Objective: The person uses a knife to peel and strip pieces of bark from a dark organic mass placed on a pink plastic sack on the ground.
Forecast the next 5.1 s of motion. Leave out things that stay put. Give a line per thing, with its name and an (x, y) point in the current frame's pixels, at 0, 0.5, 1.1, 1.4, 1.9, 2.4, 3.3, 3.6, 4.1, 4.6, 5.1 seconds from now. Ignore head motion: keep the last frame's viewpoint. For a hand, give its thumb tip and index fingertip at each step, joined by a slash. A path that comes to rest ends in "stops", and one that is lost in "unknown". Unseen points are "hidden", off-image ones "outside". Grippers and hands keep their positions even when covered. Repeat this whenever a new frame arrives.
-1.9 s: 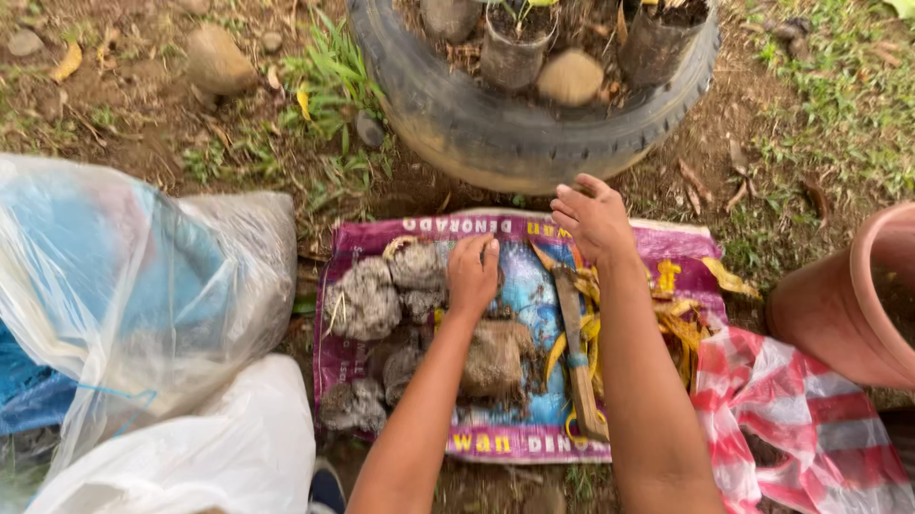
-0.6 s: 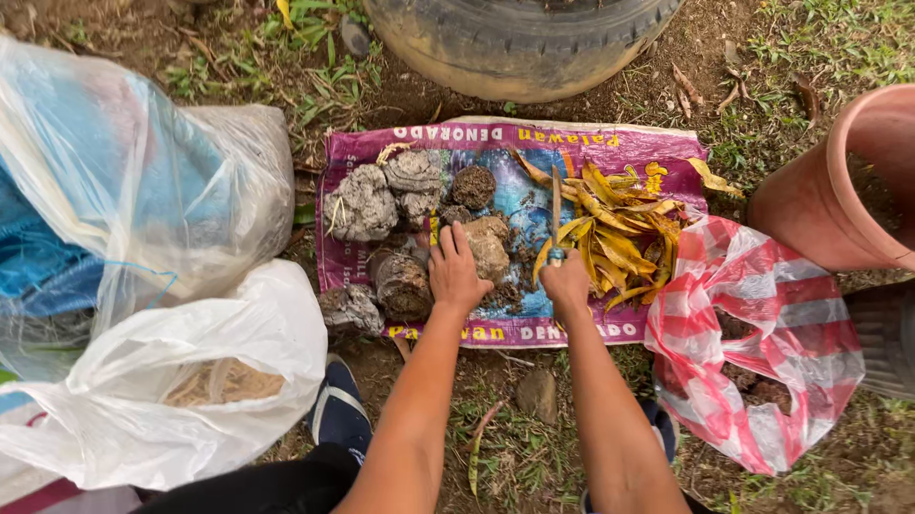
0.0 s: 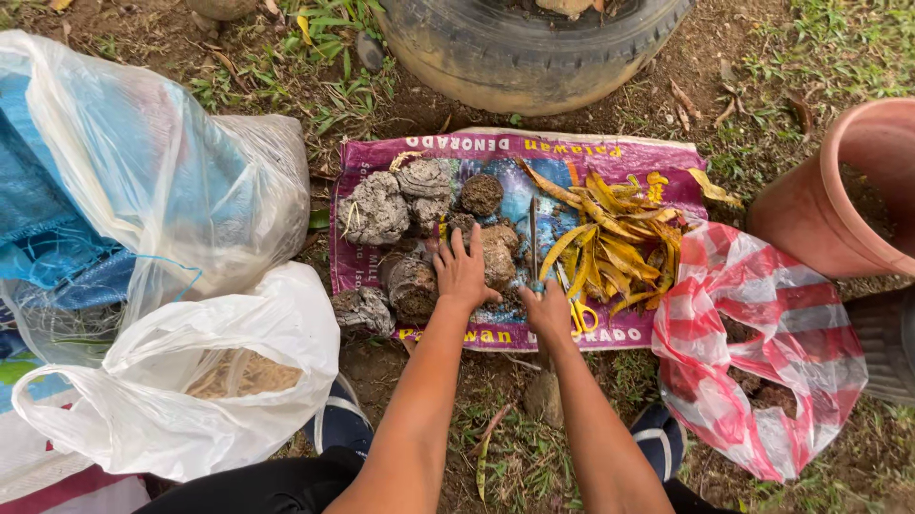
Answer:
long knife with teal-banded handle: (535, 261) (501, 254) (522, 225) (520, 220) (520, 229) (487, 255) (483, 241) (485, 247) (485, 240) (500, 224) (485, 251)
thick brown wooden block: (492, 258) (471, 247) stops
small dark brown round clump: (482, 194) (482, 194) (489, 198) (492, 199) (479, 220) (467, 229) (463, 222) (465, 223) (465, 220) (465, 216) (469, 225)
left hand: (500, 297)/(472, 223) (478, 277)/(454, 217) (495, 190)/(495, 174) (477, 198)/(478, 163) (477, 212)/(466, 199) (469, 246)/(456, 208) stops
right hand: (520, 286)/(538, 290) (488, 284)/(503, 274) (508, 263)/(520, 257) (506, 257)/(519, 252) (506, 264)/(520, 252) (480, 287)/(498, 272) (479, 274)/(488, 267) (479, 277)/(485, 279) (479, 270)/(488, 267) (489, 259)/(497, 255) (484, 280)/(495, 276)

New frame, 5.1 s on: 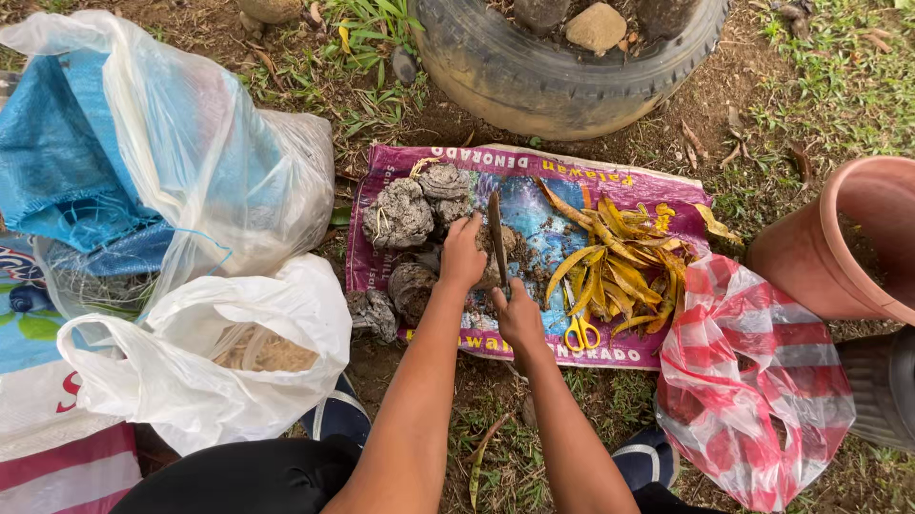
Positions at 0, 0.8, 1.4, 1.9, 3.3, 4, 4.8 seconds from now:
long knife with teal-banded handle: (500, 261) (524, 237) (496, 255) (496, 263) (521, 238) (500, 267) (535, 237)
right hand: (496, 291)/(505, 288) (513, 267)/(518, 268) (489, 283)/(499, 280) (489, 288)/(497, 289) (500, 274)/(504, 274) (488, 305)/(498, 303) (504, 266)/(512, 272)

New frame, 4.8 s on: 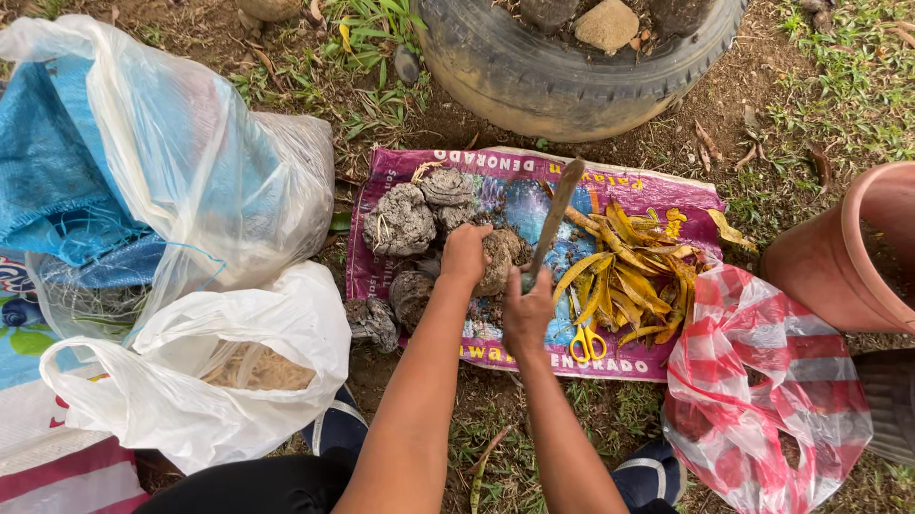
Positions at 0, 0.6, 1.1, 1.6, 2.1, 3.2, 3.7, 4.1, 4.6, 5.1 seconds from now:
long knife with teal-banded handle: (542, 248) (503, 274) (516, 262) (538, 247) (511, 276) (535, 261) (503, 276) (500, 284) (508, 265) (531, 251)
right hand: (509, 278)/(518, 285) (487, 313)/(495, 306) (508, 301)/(515, 296) (515, 290)/(523, 283) (498, 306)/(501, 297) (510, 293)/(514, 289) (488, 316)/(494, 309) (487, 321)/(490, 314) (494, 306)/(499, 300) (506, 286)/(515, 281)

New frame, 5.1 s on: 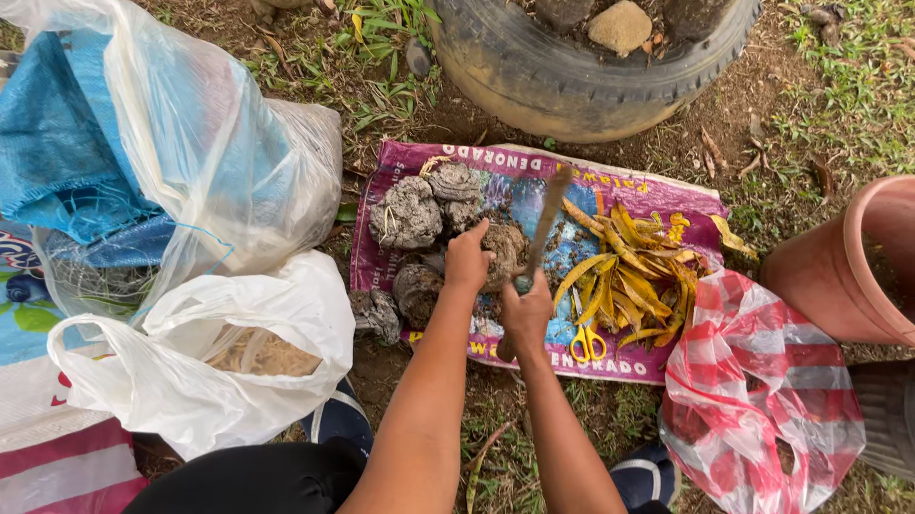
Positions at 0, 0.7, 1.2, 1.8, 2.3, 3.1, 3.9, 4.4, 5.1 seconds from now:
long knife with teal-banded handle: (536, 250) (531, 247) (531, 245) (505, 271) (515, 256) (510, 260) (504, 273) (551, 239) (517, 263)
left hand: (490, 254)/(484, 218) (490, 234)/(487, 226) (483, 242)/(484, 233) (478, 250)/(490, 225) (483, 251)/(490, 220) (478, 245)/(489, 222) (475, 254)/(490, 221) (480, 264)/(489, 221) (476, 257)/(489, 216)
right hand: (509, 284)/(518, 279) (512, 280)/(524, 273) (514, 284)/(521, 280) (497, 308)/(498, 304) (507, 292)/(510, 288) (503, 299)/(502, 289) (496, 308)/(501, 301) (525, 272)/(533, 265) (505, 302)/(509, 299)

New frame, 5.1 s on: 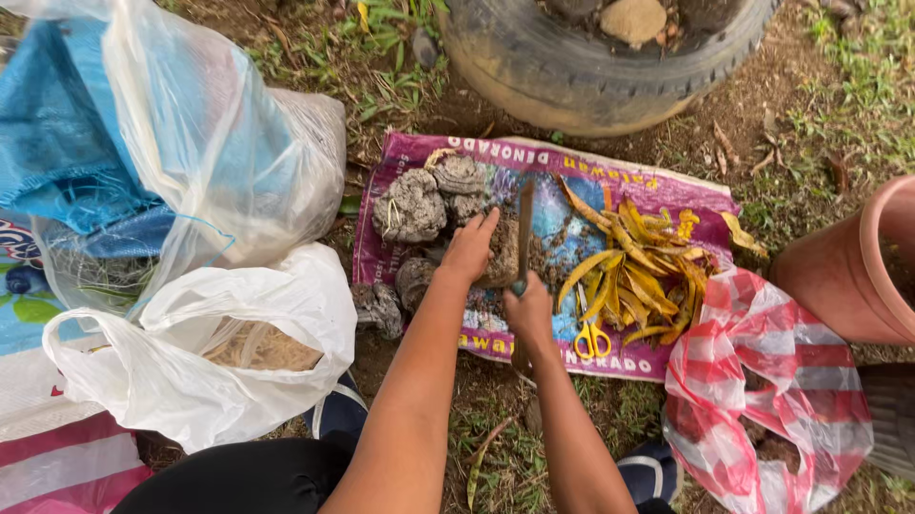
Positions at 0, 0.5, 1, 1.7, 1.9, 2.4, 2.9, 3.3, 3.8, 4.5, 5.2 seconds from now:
long knife with teal-banded handle: (523, 257) (548, 241) (516, 257) (534, 236) (512, 264) (520, 272) (514, 272) (510, 266) (538, 251) (532, 246) (520, 264)
left hand: (482, 250)/(496, 208) (483, 246)/(495, 204) (485, 257)/(492, 216) (485, 253)/(498, 213) (481, 254)/(495, 214) (495, 266)/(486, 222) (493, 256)/(493, 220) (483, 254)/(482, 227) (479, 240)/(492, 220) (488, 268)/(491, 230) (492, 261)/(493, 222)
right hand: (510, 296)/(514, 293) (521, 274)/(528, 271) (501, 294)/(508, 284) (519, 275)/(529, 266) (503, 298)/(511, 286) (506, 310)/(514, 301) (504, 306)/(511, 297) (500, 303)/(509, 294) (517, 288)/(525, 280) (517, 287)/(524, 279) (516, 300)/(520, 297)

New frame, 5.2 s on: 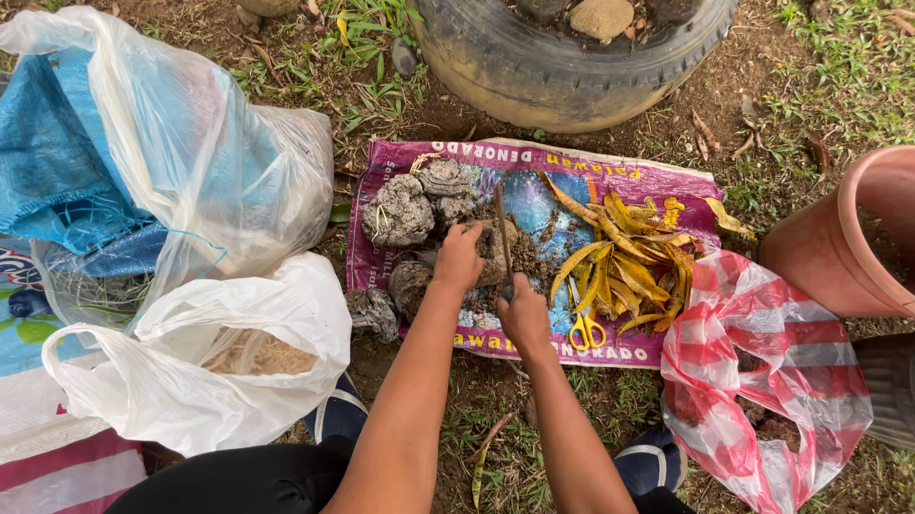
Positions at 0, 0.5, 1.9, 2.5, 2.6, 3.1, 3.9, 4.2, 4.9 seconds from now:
long knife with teal-banded handle: (506, 260) (510, 249) (489, 268) (519, 243) (497, 262) (506, 260) (495, 267) (492, 271) (499, 257)
right hand: (505, 296)/(509, 293) (500, 289)/(504, 284) (478, 306)/(486, 295) (502, 274)/(510, 270) (490, 298)/(500, 287) (504, 296)/(507, 288) (488, 303)/(496, 295) (485, 313)/(490, 306) (494, 297)/(504, 287)

